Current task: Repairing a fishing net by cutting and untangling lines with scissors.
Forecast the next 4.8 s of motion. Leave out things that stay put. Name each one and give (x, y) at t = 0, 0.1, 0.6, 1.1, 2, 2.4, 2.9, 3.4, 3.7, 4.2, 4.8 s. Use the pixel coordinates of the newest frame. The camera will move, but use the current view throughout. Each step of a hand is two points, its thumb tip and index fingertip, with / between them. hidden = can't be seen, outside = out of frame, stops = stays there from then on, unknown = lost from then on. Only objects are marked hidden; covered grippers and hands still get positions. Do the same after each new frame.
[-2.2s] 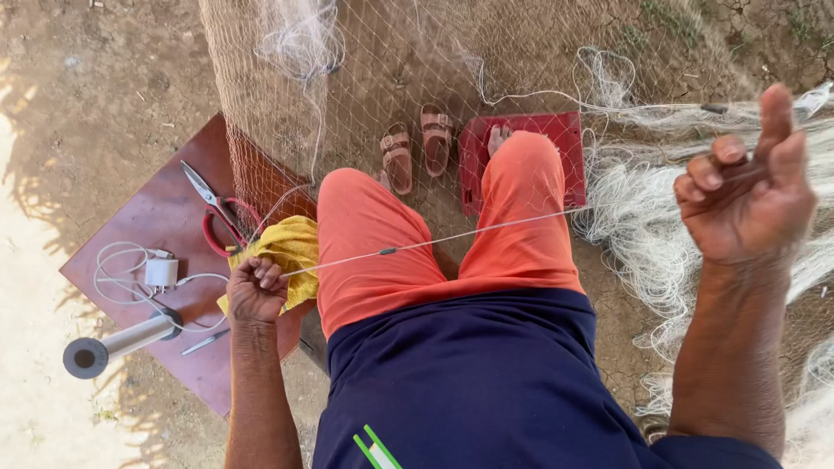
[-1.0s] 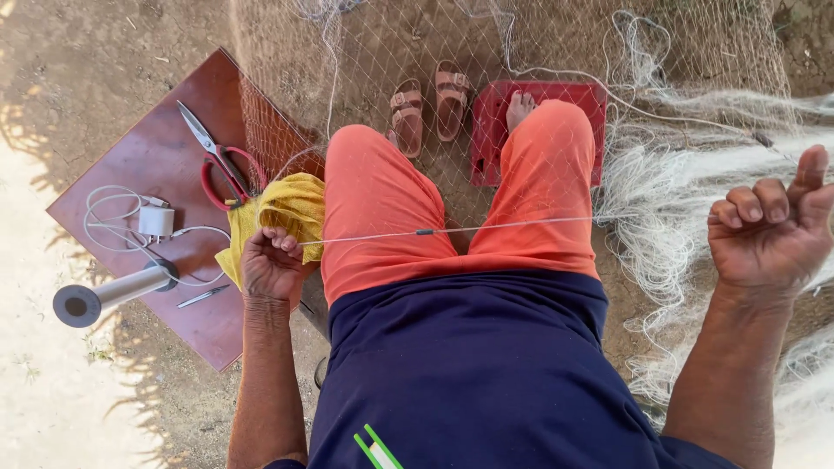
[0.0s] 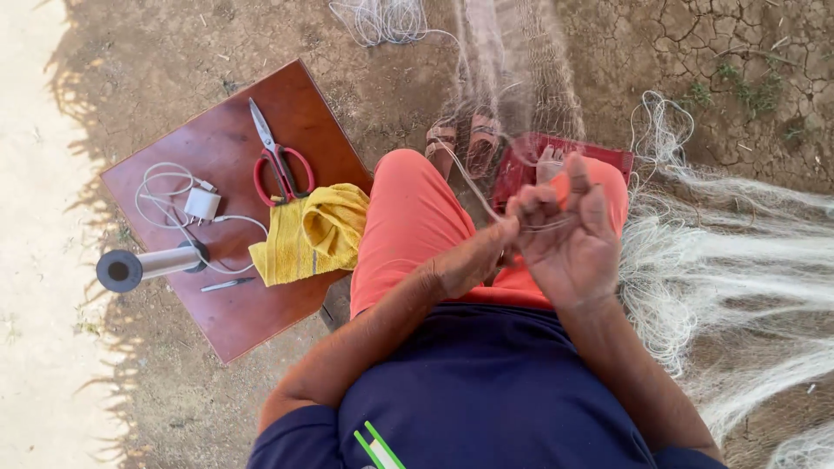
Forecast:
fishing net with weighted line: (508, 124) (503, 112) (484, 106) (459, 128) (509, 166) (498, 169) (515, 182) (499, 189) (495, 168) (493, 124) (505, 122)
left hand: (519, 207)/(546, 221) (490, 181)/(521, 164) (465, 227)/(522, 224) (218, 326)/(270, 345) (326, 236)/(336, 245) (321, 261)/(332, 271) (306, 258)/(312, 267) (301, 260)/(304, 267) (295, 263)/(298, 270) (275, 147)/(294, 147) (466, 182)/(489, 218)
right hand: (603, 189)/(581, 155) (582, 190)/(559, 158) (575, 130)/(511, 111) (690, 102)/(662, 91) (747, 207)/(748, 208) (734, 258)/(730, 256) (765, 249)/(765, 246) (756, 241)/(758, 249) (749, 260)/(754, 268) outside (554, 208)/(544, 204)

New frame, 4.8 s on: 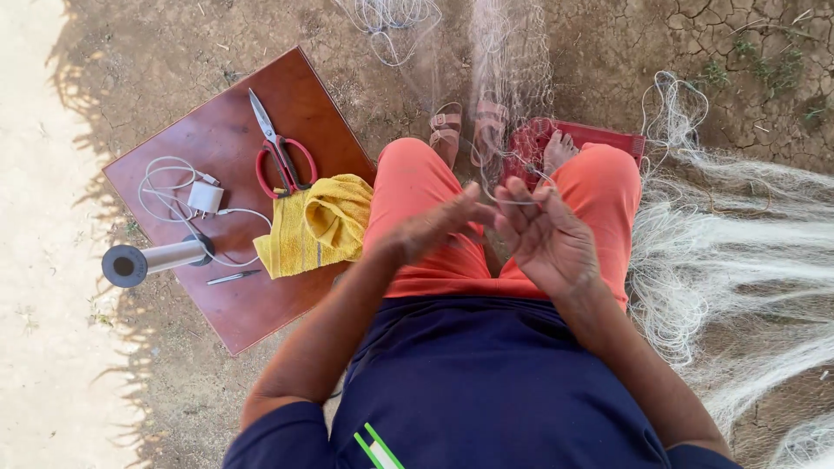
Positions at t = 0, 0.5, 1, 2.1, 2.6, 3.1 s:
fishing net with weighted line: (506, 111) (492, 108) (498, 113) (501, 142) (507, 162) (508, 174)
left hand: (466, 173)/(489, 209) (434, 180)/(481, 211) (271, 220)/(293, 249) (289, 230)/(295, 248) (295, 242)/(292, 258) (284, 237)/(279, 247)
right hand: (555, 198)/(545, 195) (602, 134)/(565, 113) (807, 130)/(783, 129) (781, 193)/(784, 190) (773, 254)/(776, 246) outside

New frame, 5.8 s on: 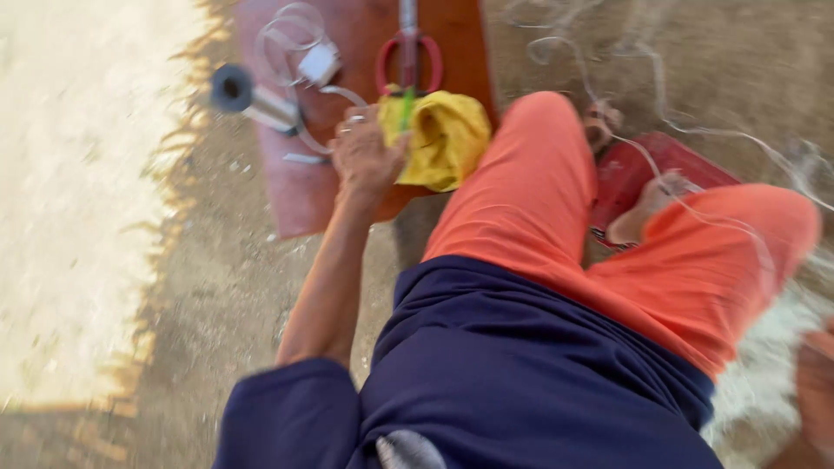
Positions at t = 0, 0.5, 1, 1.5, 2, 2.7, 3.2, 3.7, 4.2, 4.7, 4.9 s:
green netting needle: (407, 109) (369, 136) stops
fishing net with weighted line: hidden (755, 134) (781, 141) (779, 106) (691, 108) (628, 191) (626, 183) (593, 195) (543, 166) (528, 146) (605, 185)
left hand: (409, 133)/(382, 111) outside/(687, 468) (546, 464)/outside (726, 224)/(719, 265) (390, 181)/(413, 234) (440, 185)/(478, 191) (424, 183)/(423, 191) (469, 215)/(489, 217) (484, 225)/(500, 221) (468, 206)/(485, 200) (479, 211)/(498, 206)

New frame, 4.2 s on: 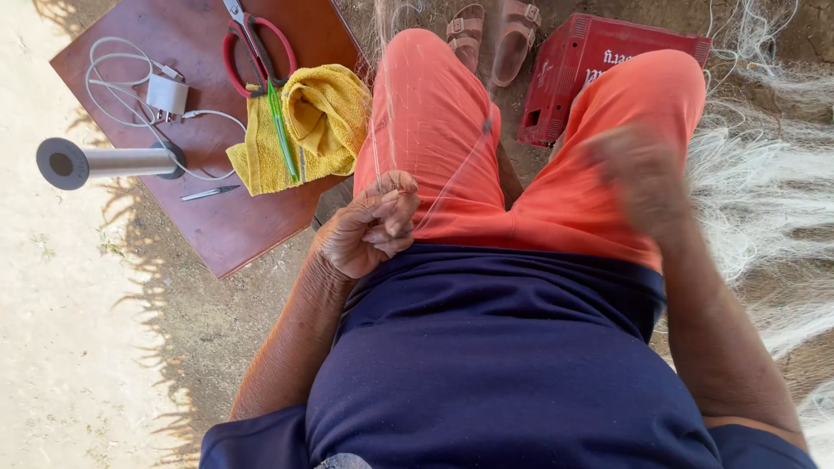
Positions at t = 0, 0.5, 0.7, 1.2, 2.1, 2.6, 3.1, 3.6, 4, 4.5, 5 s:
fishing net with weighted line: (430, 111) (413, 94) (492, 107) (579, 117) (573, 104) (596, 133) (589, 130) (575, 140) (579, 146) (575, 154) (482, 109)
left hand: (395, 194)/(412, 182) (371, 180)/(386, 168) (381, 182)/(398, 169) (431, 148)/(441, 136) (593, 180)/(620, 187) (562, 205)/(585, 185) (515, 187)/(536, 168) (536, 212)/(538, 202) (525, 200)/(519, 207) (520, 230)/(511, 237) (514, 214)/(526, 232)
right hand: (612, 136)/(587, 156) (542, 69)/(523, 77) (713, 118)/(703, 113) outside/(827, 185) outside/(833, 222) (771, 221)/(767, 215) (805, 193)/(797, 189) (734, 208)/(697, 184) outside/(800, 205) (678, 194)/(735, 164) (512, 269)/(520, 271)

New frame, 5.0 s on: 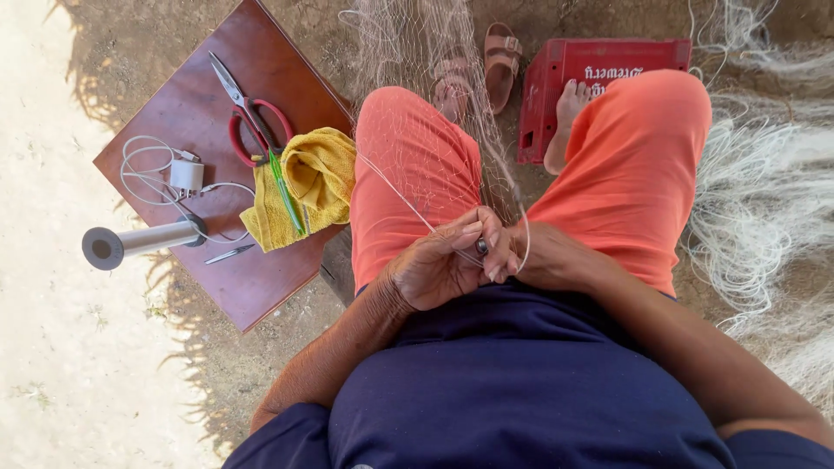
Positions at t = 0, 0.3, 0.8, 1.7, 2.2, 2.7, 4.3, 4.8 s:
red-handled scissors: (246, 107) (246, 107) (246, 107) (246, 107) (246, 107) (246, 107) (246, 107) (253, 80)
fishing net with weighted line: (437, 124) (441, 123) (524, 120) (499, 93) (501, 104) (509, 122) hidden (533, 66)
left hand: (477, 219)/(493, 235) (491, 244)/(506, 266) (487, 231)/(495, 242) (492, 236)/(506, 248) (495, 238)/(507, 256) (488, 234)/(504, 249) (241, 151)/(235, 153) (282, 98)/(260, 100)
right hand: (497, 273)/(505, 273) (418, 131)/(414, 132) (808, 39)/outside (635, 87)/(599, 28) (771, 57)/(600, 16) (779, 78)/(603, 90) unknown

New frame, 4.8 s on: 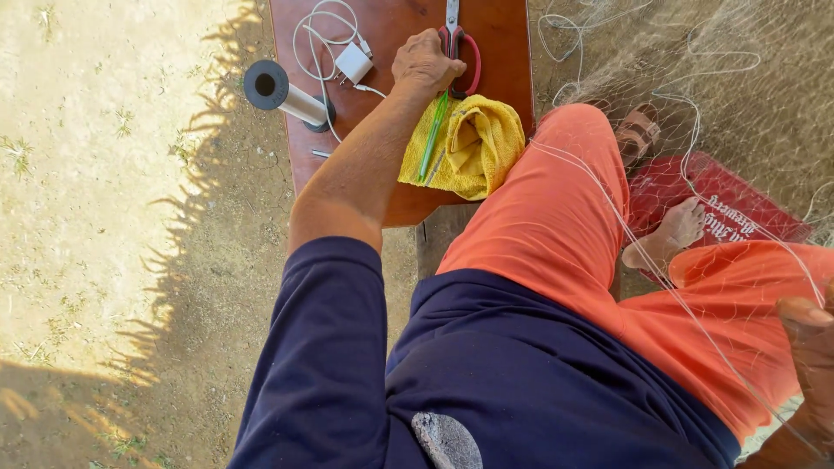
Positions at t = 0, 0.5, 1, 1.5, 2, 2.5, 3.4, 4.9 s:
red-handled scissors: (451, 36) (437, 18) (651, 221) (718, 272) (795, 431) (824, 428) outside outside
fishing net with weighted line: (697, 195) (718, 222) outside outside outside outside outside outside
left hand: (460, 67)/(439, 56) outside/(446, 11) (613, 275)/(673, 210) (586, 278)/(659, 237) (611, 430)/(722, 425) (627, 407)/(740, 425) (673, 399)/(776, 428) (691, 393)/(798, 419)
right hand: (826, 282)/(828, 307) outside outside outside outside outside outside outside

